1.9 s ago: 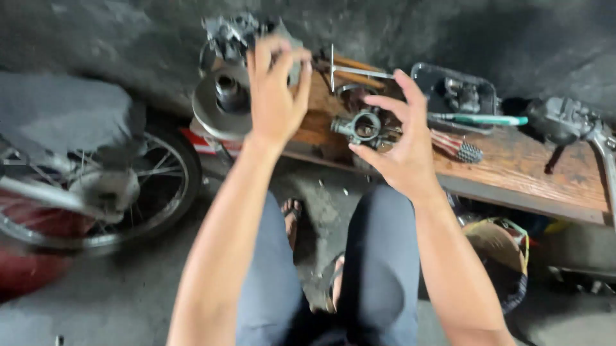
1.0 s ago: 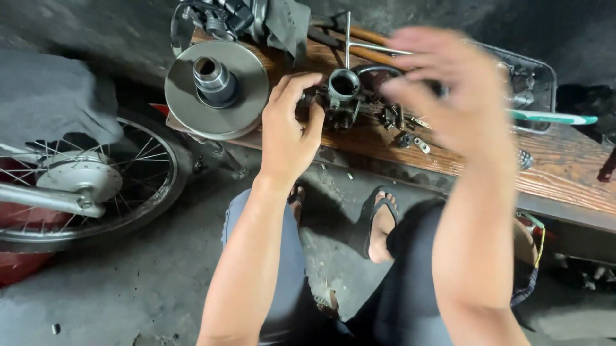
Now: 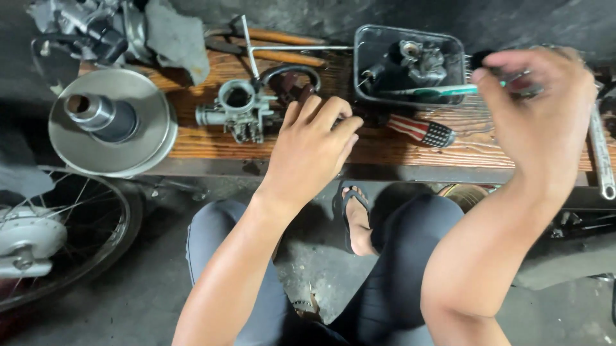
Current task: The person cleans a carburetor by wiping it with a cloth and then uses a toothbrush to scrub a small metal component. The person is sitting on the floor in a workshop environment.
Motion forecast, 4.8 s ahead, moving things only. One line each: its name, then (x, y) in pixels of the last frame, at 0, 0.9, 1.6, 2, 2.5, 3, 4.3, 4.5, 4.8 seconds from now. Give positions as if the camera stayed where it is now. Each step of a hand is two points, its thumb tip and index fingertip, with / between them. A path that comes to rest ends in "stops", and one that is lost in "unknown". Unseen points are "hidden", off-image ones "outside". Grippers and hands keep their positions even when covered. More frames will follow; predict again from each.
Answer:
green and white toothbrush: (448, 90) (473, 76) (489, 68) (493, 65) (485, 62) (484, 63) (493, 65) (492, 63) (503, 55)
small brass jet tube: hidden hidden (413, 67) (425, 56) (424, 59) (427, 59) (413, 54) (410, 56) (417, 49)
left hand: (350, 135)/(354, 125) (365, 124)/(360, 125) (407, 83)/(404, 85) (422, 64)/(435, 55) (424, 60)/(428, 72) (426, 64)/(433, 77) (412, 62)/(425, 46) (410, 65)/(418, 54) (413, 61)/(426, 48)
right hand: (481, 74)/(486, 59) (492, 46)/(500, 71) (517, 44)/(526, 69) (553, 38)/(521, 60) (540, 31)/(513, 60) (540, 31)/(513, 59) (550, 37)/(526, 72) (548, 36)/(524, 70) (558, 30)/(531, 62)

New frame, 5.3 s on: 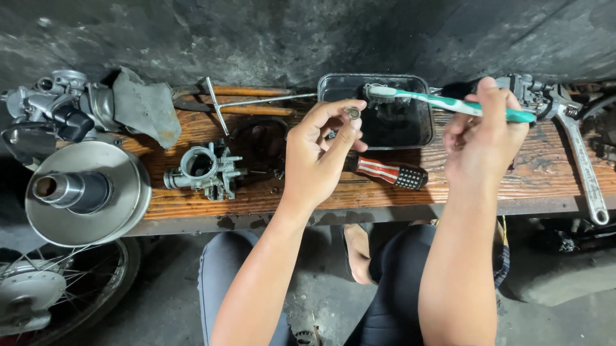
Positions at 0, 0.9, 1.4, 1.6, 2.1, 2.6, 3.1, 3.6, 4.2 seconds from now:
green and white toothbrush: (450, 104) (431, 107) (432, 115) (433, 99) (445, 104) (427, 111) (434, 104) (441, 103) (438, 115)
small brass jet tube: (353, 112) (355, 100) (348, 97) (351, 106) (351, 99) (357, 90) stops
left hand: (357, 123)/(364, 106) (356, 124)/(349, 91) (353, 127)/(338, 87) (355, 127)/(340, 86) (354, 124)/(347, 92) (338, 112)/(354, 107) (339, 111)/(352, 111) (331, 109)/(350, 102) (338, 111)/(351, 104)
right hand: (486, 80)/(481, 112) (472, 83)/(467, 114) (473, 88)/(459, 112) (473, 84)/(460, 105) (483, 83)/(473, 113) (471, 90)/(459, 115) (482, 86)/(467, 110) (488, 89)/(474, 110) (483, 94)/(468, 116)

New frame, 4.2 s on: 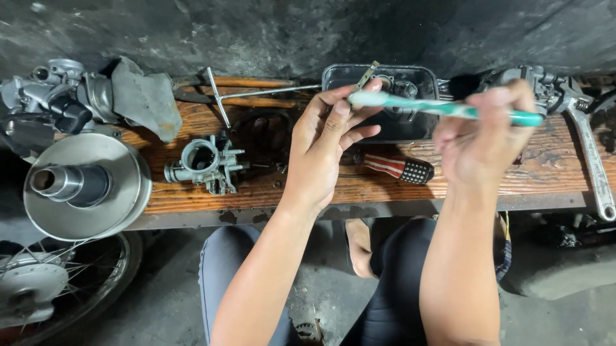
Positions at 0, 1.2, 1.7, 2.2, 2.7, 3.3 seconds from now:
small brass jet tube: (363, 82) (368, 88) (368, 95) (350, 99) (292, 108) (219, 113)
left hand: (344, 104)/(358, 96) (345, 106)/(362, 96) (355, 108)/(367, 91) (319, 109)/(308, 71) (120, 117)/(104, 100) (147, 118)/(143, 118)
right hand: (496, 86)/(478, 109) (475, 74)/(487, 88) (486, 86)/(460, 87) (346, 105)/(348, 101) (287, 109)/(289, 112) (225, 121)/(234, 114)

